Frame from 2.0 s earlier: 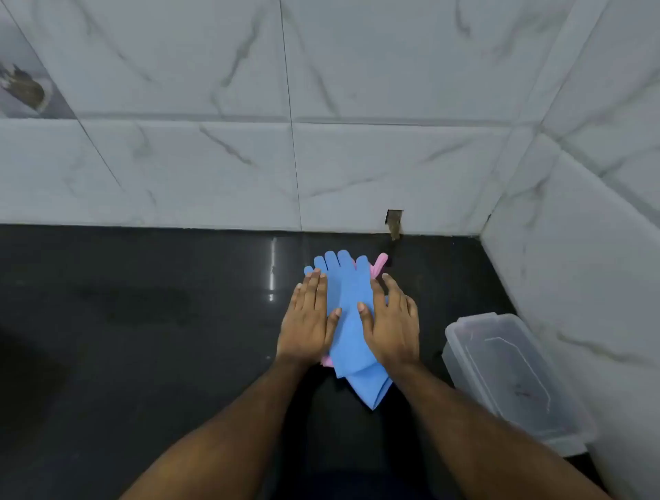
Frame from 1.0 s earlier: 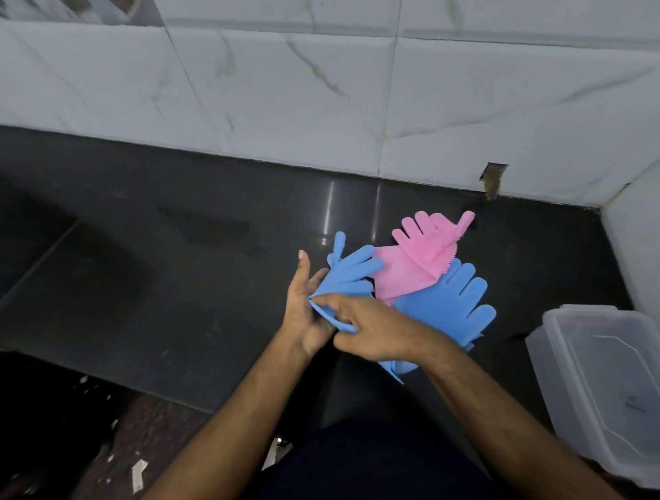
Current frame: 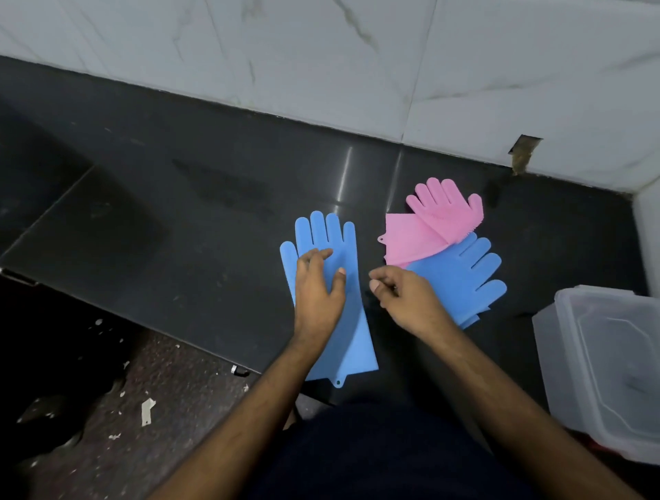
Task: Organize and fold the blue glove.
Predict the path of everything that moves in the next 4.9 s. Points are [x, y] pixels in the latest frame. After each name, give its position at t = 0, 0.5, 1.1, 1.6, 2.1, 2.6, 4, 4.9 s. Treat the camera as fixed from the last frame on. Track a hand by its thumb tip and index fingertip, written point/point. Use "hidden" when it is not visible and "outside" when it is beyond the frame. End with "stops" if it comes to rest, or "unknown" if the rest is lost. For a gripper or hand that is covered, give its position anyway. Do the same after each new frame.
blue silicone glove: [459, 280] [461, 285] [500, 246] [416, 319] [373, 315] [337, 285] [326, 274] [329, 291]
left hand: [339, 269]/[329, 251] [430, 289]/[434, 274] [473, 246]/[482, 245] [341, 234]/[401, 247] [293, 256]/[356, 252] [293, 257]/[342, 266] [299, 261]/[303, 256] [302, 270]/[303, 272]
right hand: [372, 282]/[369, 274] [463, 297]/[484, 286] [496, 242]/[499, 230] [413, 254]/[391, 256] [393, 262]/[395, 258] [366, 283]/[381, 262] [350, 253]/[354, 214] [348, 270]/[356, 239]

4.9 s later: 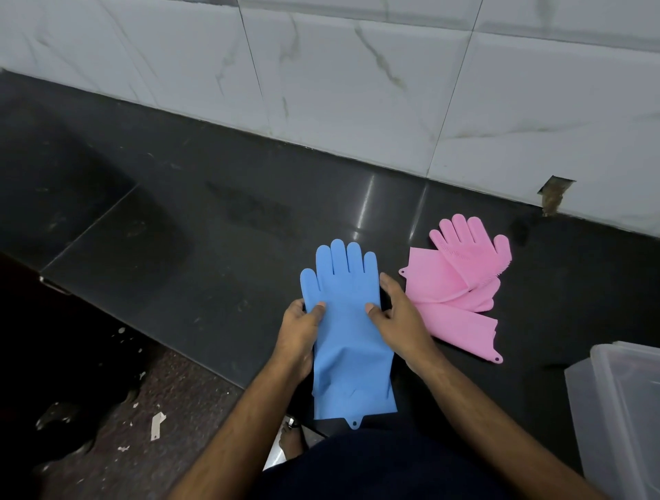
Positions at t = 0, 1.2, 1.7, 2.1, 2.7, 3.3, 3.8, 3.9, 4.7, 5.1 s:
left hand: [323, 301]/[323, 302] [318, 367]/[307, 352] [318, 365]/[303, 359] [318, 369]/[304, 365] [318, 369]/[307, 364] [319, 369]/[311, 361] [317, 371]/[312, 361] [316, 373]/[315, 349] [316, 372]/[350, 335] [322, 372]/[346, 317]
right hand: [369, 305]/[378, 273] [385, 366]/[390, 348] [383, 362]/[389, 345] [383, 362]/[387, 343] [383, 362]/[386, 339] [383, 361]/[388, 337] [385, 361]/[387, 340] [385, 361]/[387, 342] [391, 363]/[381, 343] [386, 355]/[375, 315]

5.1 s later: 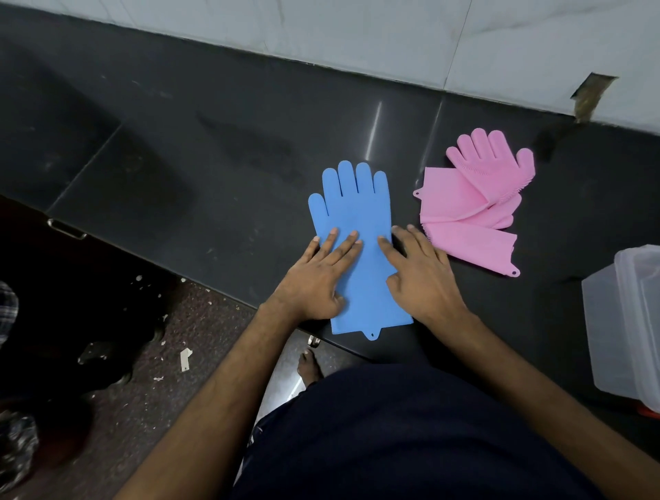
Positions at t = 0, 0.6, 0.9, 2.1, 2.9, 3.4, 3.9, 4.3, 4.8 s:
blue silicone glove: hidden hidden hidden hidden [359, 253] [361, 261] [375, 263] [379, 267] [380, 270]
blue silicone glove: [361, 247] [361, 247] [361, 247] [359, 251] [359, 251] [361, 259] [374, 265] [378, 270] [380, 270]
left hand: [338, 294]/[359, 240] [345, 244]/[355, 233] [349, 240]/[343, 204] [342, 292]/[335, 276] [334, 327]/[337, 288] [347, 301]/[338, 278] [343, 303]/[358, 289] [348, 269]/[350, 287] [352, 260]/[352, 285]
right hand: [401, 275]/[389, 238] [366, 241]/[359, 214] [366, 245]/[363, 213] [397, 281]/[402, 281] [398, 302]/[379, 278] [398, 268]/[388, 265] [426, 262]/[422, 259] [417, 244]/[426, 257] [417, 236]/[419, 258]

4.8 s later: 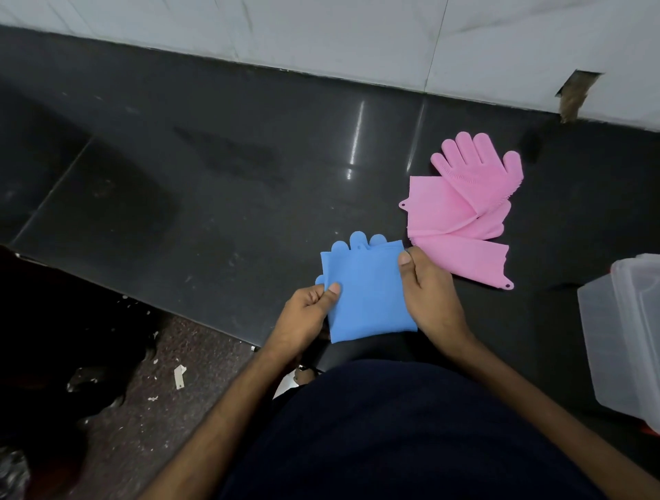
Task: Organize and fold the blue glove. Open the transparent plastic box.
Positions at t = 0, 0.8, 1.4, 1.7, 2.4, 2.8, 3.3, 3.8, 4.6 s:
blue silicone glove: [368, 291] [371, 287] [357, 280] stops
blue silicone glove: [368, 291] [371, 287] [357, 280] stops
transparent plastic box: [623, 338] [623, 338] [623, 338] [623, 338] [623, 338] [623, 338] [623, 338] [632, 340] [498, 324]
transparent plastic lid: [639, 338] [639, 338] [639, 338] [639, 338] [639, 338] [639, 338] [639, 338] [642, 341] [498, 321]
left hand: [337, 283]/[340, 307] [343, 271]/[325, 302] [345, 272]/[322, 301] [346, 272]/[323, 301] [371, 244]/[345, 283] [503, 272]/[512, 278] outside outside [432, 282]/[448, 311]
right hand: [404, 254]/[408, 278] [407, 282]/[417, 292] [355, 280]/[356, 245] [360, 285]/[364, 242] [379, 279]/[395, 234] [549, 310]/[545, 289] outside outside [618, 339]/[615, 329]

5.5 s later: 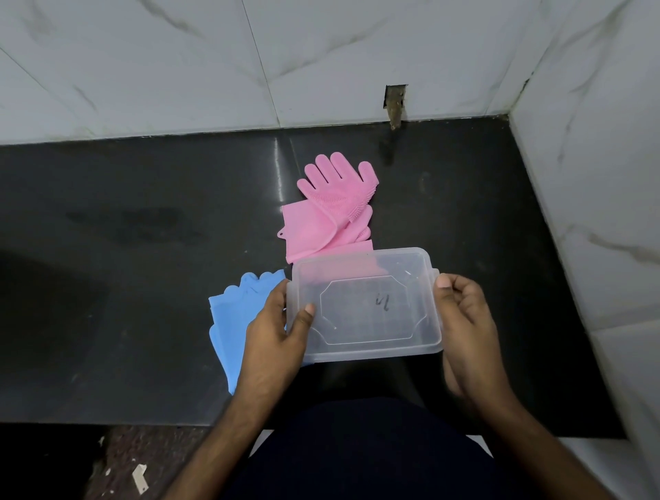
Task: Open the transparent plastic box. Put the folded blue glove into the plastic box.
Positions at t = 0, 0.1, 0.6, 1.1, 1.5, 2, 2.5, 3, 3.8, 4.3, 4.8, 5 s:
blue silicone glove: [237, 325] [237, 325] [237, 325] [237, 325] [237, 325] [237, 325] [237, 325] [237, 325] [237, 325] [237, 325] [230, 316] [197, 338]
blue silicone glove: [237, 325] [237, 325] [237, 325] [237, 325] [237, 325] [237, 325] [237, 325] [237, 325] [237, 325] [237, 325] [230, 316] [197, 338]
transparent plastic box: [363, 306] [364, 306] [377, 314] [377, 314] [377, 314] [377, 314] [377, 314] [389, 301] [399, 302] stops
transparent plastic lid: [364, 304] [364, 304] [358, 306] [421, 281] [549, 296] [527, 311] [492, 296] [508, 298] stops
left hand: [308, 302]/[302, 285] [309, 301]/[302, 285] [308, 292]/[293, 277] [377, 256]/[347, 192] [539, 261]/[545, 242] [500, 328]/[524, 319] [488, 339]/[494, 313] [396, 313]/[391, 274] [210, 344]/[206, 311] [197, 367]/[202, 332] [180, 356]/[231, 401] [123, 348]/[237, 337]
right hand: [441, 278]/[436, 278] [443, 277]/[436, 278] [427, 282]/[427, 262] [537, 286]/[501, 282] outside [554, 371]/[536, 348] [512, 373]/[497, 360] [434, 328]/[421, 303] [235, 364]/[237, 330] [270, 392]/[256, 359] [220, 357]/[228, 346] [209, 369]/[204, 359]

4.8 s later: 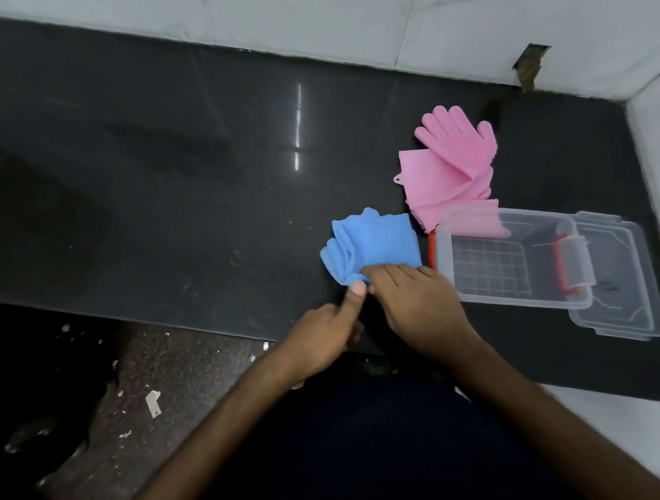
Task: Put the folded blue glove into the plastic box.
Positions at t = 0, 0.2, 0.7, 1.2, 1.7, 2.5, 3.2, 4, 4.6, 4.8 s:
blue silicone glove: [371, 247] [358, 261] [402, 254] [484, 244] [515, 216] [551, 189] [529, 235] [535, 227] [562, 250] [547, 247]
blue silicone glove: [371, 247] [358, 261] [402, 254] [484, 244] [515, 216] [551, 189] [529, 235] [535, 227] [562, 250] [547, 247]
left hand: [358, 274]/[365, 328] [305, 256]/[393, 267] [418, 274]/[432, 267] [491, 291]/[495, 238] [541, 238]/[489, 177] [450, 119]/[482, 140] [560, 208]/[524, 173] [572, 176]/[530, 175] [595, 219]/[552, 214] [553, 213]/[538, 203]
right hand: [374, 283]/[371, 276] [391, 290]/[372, 281] [437, 324]/[410, 305] [578, 209]/[525, 185] [614, 207]/[613, 163] outside/[647, 165] [572, 199]/[578, 187] [606, 197]/[570, 199] [637, 211]/[624, 194] [619, 209]/[606, 204]

